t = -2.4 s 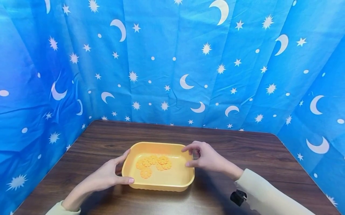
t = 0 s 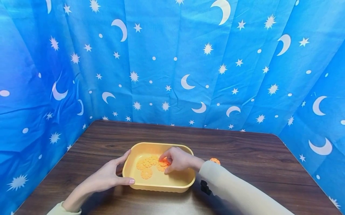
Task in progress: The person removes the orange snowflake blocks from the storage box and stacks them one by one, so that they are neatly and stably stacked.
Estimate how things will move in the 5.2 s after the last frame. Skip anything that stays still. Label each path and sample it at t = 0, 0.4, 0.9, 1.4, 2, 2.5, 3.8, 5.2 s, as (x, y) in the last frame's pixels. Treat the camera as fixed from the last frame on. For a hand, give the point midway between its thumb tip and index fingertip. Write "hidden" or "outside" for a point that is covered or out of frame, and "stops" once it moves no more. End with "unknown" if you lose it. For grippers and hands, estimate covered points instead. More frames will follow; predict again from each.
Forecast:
orange snowflake block: (164, 161) (164, 162) (164, 163) (162, 162) (163, 163) (169, 160) (198, 157) (216, 161)
right hand: (164, 166) (165, 163) (166, 165) (164, 164) (164, 163) (170, 161) (200, 158) (218, 162)

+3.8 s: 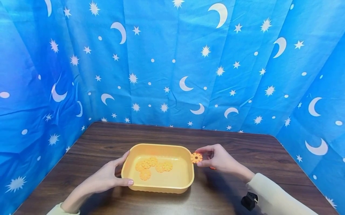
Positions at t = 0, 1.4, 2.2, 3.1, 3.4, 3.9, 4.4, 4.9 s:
orange snowflake block: (196, 158) (215, 162) stops
right hand: (198, 158) (217, 162) (215, 164) (213, 162) (206, 162) (194, 161) (183, 160) (172, 164)

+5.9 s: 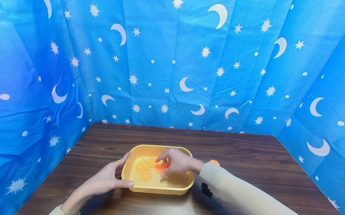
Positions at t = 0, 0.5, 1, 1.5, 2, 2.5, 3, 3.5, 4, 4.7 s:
orange snowflake block: (161, 168) (161, 168) (161, 170) (160, 170) (159, 172) (158, 170) (160, 168) (163, 164) (174, 159) (195, 155)
right hand: (161, 169) (162, 169) (162, 171) (163, 171) (161, 172) (161, 171) (163, 169) (164, 164) (175, 161) (198, 156)

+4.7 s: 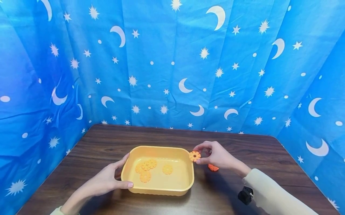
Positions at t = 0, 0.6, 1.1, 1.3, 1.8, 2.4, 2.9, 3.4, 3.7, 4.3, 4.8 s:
orange snowflake block: (195, 156) (213, 160) (215, 163) stops
right hand: (197, 157) (215, 160) (217, 163) (217, 163) (216, 165) (216, 162) (204, 159) (186, 163) (177, 165) (170, 167) (168, 170)

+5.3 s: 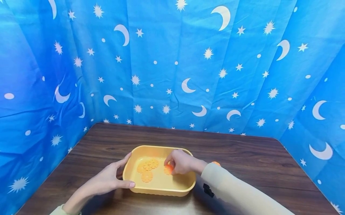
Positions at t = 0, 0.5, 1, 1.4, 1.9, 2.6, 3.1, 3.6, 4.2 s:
orange snowflake block: (169, 170) (164, 172) (164, 173) (164, 173) (164, 174) (163, 176) (164, 175) stops
right hand: (171, 169) (166, 172) (168, 173) (168, 173) (167, 174) (167, 176) (168, 175) (165, 175) (166, 173)

